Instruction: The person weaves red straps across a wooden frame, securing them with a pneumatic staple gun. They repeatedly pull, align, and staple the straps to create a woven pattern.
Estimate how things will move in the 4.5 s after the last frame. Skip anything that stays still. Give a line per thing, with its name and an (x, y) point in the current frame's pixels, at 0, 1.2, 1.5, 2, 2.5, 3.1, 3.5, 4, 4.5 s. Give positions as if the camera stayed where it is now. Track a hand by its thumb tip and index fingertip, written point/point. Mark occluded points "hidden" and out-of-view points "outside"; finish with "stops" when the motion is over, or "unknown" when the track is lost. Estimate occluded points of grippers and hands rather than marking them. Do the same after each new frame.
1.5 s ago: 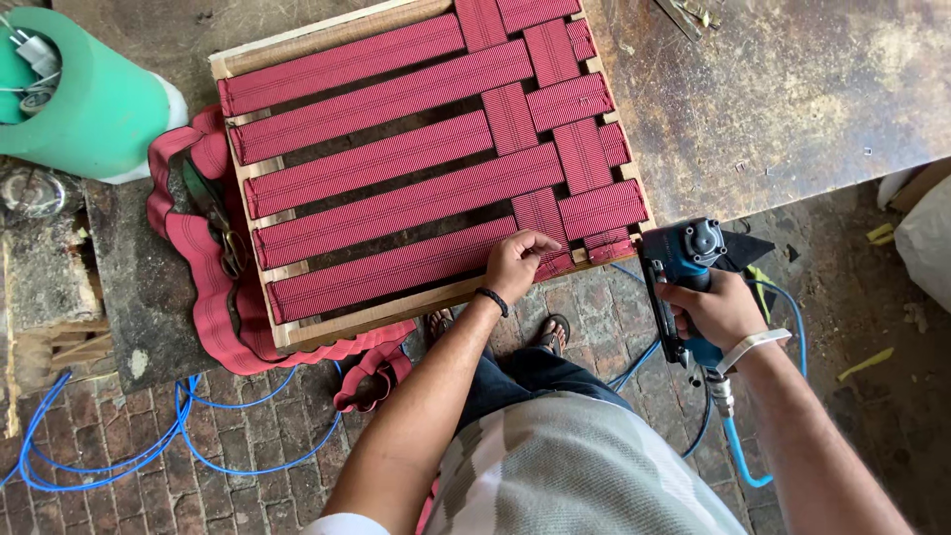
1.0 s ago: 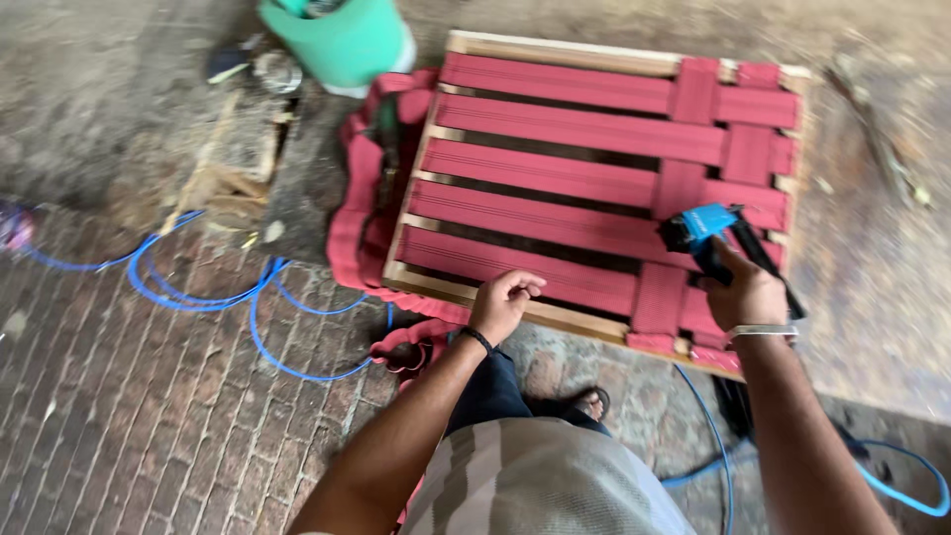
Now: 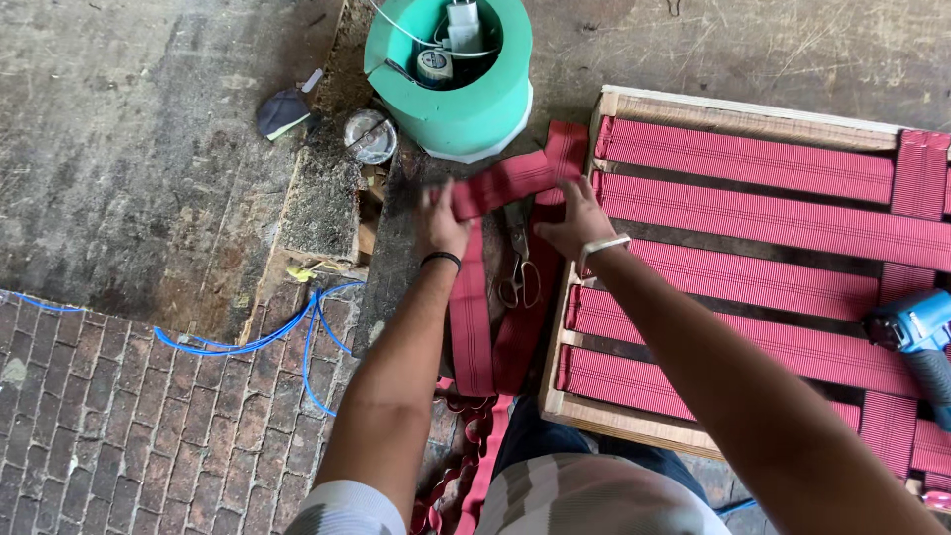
long red webbing strap: (502, 184) (624, 348) (668, 437) (773, 533) outside outside outside (888, 529) (836, 507)
left hand: (476, 224)/(449, 176) (482, 289)/(461, 250) (481, 319)/(474, 290) (554, 455)/(544, 413) (667, 496)/(669, 478) (802, 494)/(805, 484) (830, 478)/(814, 449) (804, 418)/(794, 383) (796, 439)/(763, 407)
right hand: (541, 236)/(561, 184) (703, 328)/(716, 319) (804, 442)/(792, 401) outside/(846, 525) outside outside outside/(854, 511) (829, 483)/(818, 462) (806, 469)/(823, 467)

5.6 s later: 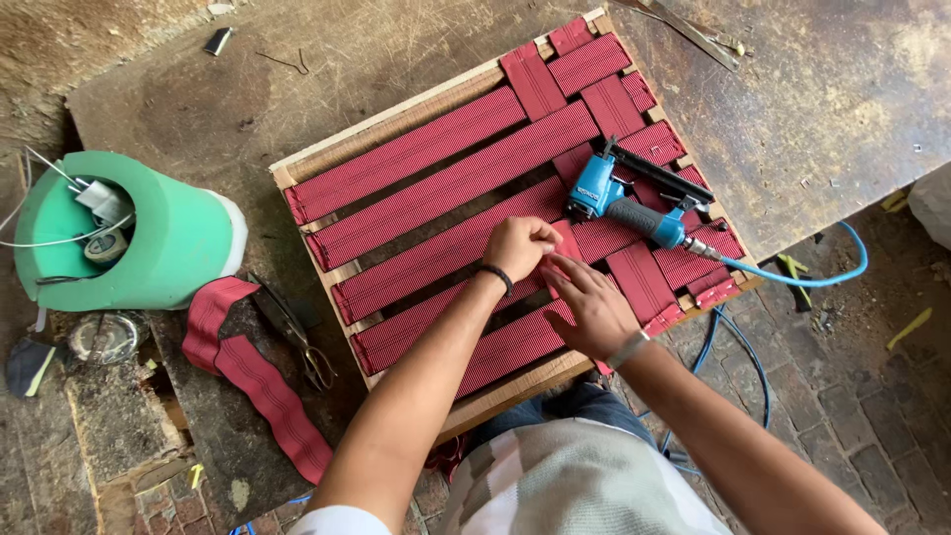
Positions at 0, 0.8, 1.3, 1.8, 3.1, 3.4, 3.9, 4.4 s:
long red webbing strap: (565, 253) (607, 358) (546, 279) (555, 287) (508, 191) (509, 190) (514, 197) (521, 192)
left hand: (551, 245)/(553, 240) (500, 221)/(508, 227) (471, 117)/(469, 120) (467, 127)/(455, 135) (454, 80)/(449, 78) (470, 91)/(459, 78) (459, 94)/(462, 92) (460, 89)/(466, 93)
right hand: (546, 315)/(547, 267) (531, 294)/(534, 236) (487, 212)/(488, 152) (468, 195)/(483, 150) (488, 78)/(482, 67) (486, 86)/(478, 70) (499, 83)/(506, 62) (626, 228)/(635, 184)

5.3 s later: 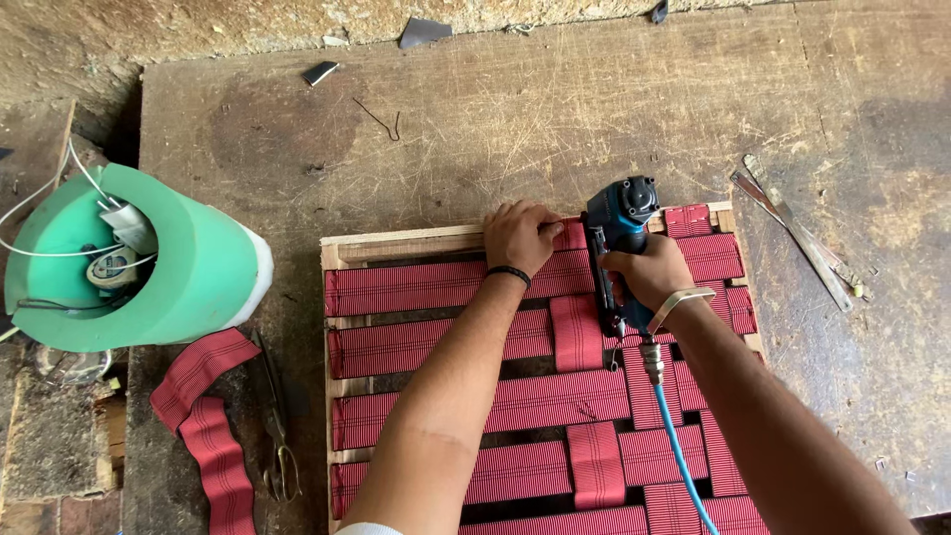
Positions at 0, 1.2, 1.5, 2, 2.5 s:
blue pneumatic staple gun: (621, 250) (586, 251) (590, 257) (631, 254) (655, 296)
left hand: (561, 227)/(553, 222) (559, 248)/(516, 192) (560, 250)/(517, 189) (523, 250)/(516, 193) (362, 404)/(353, 377)
right hand: (604, 261)/(610, 269) (574, 259)/(584, 272) (578, 267)/(589, 280) (613, 260)/(624, 275) (625, 316)/(643, 272)

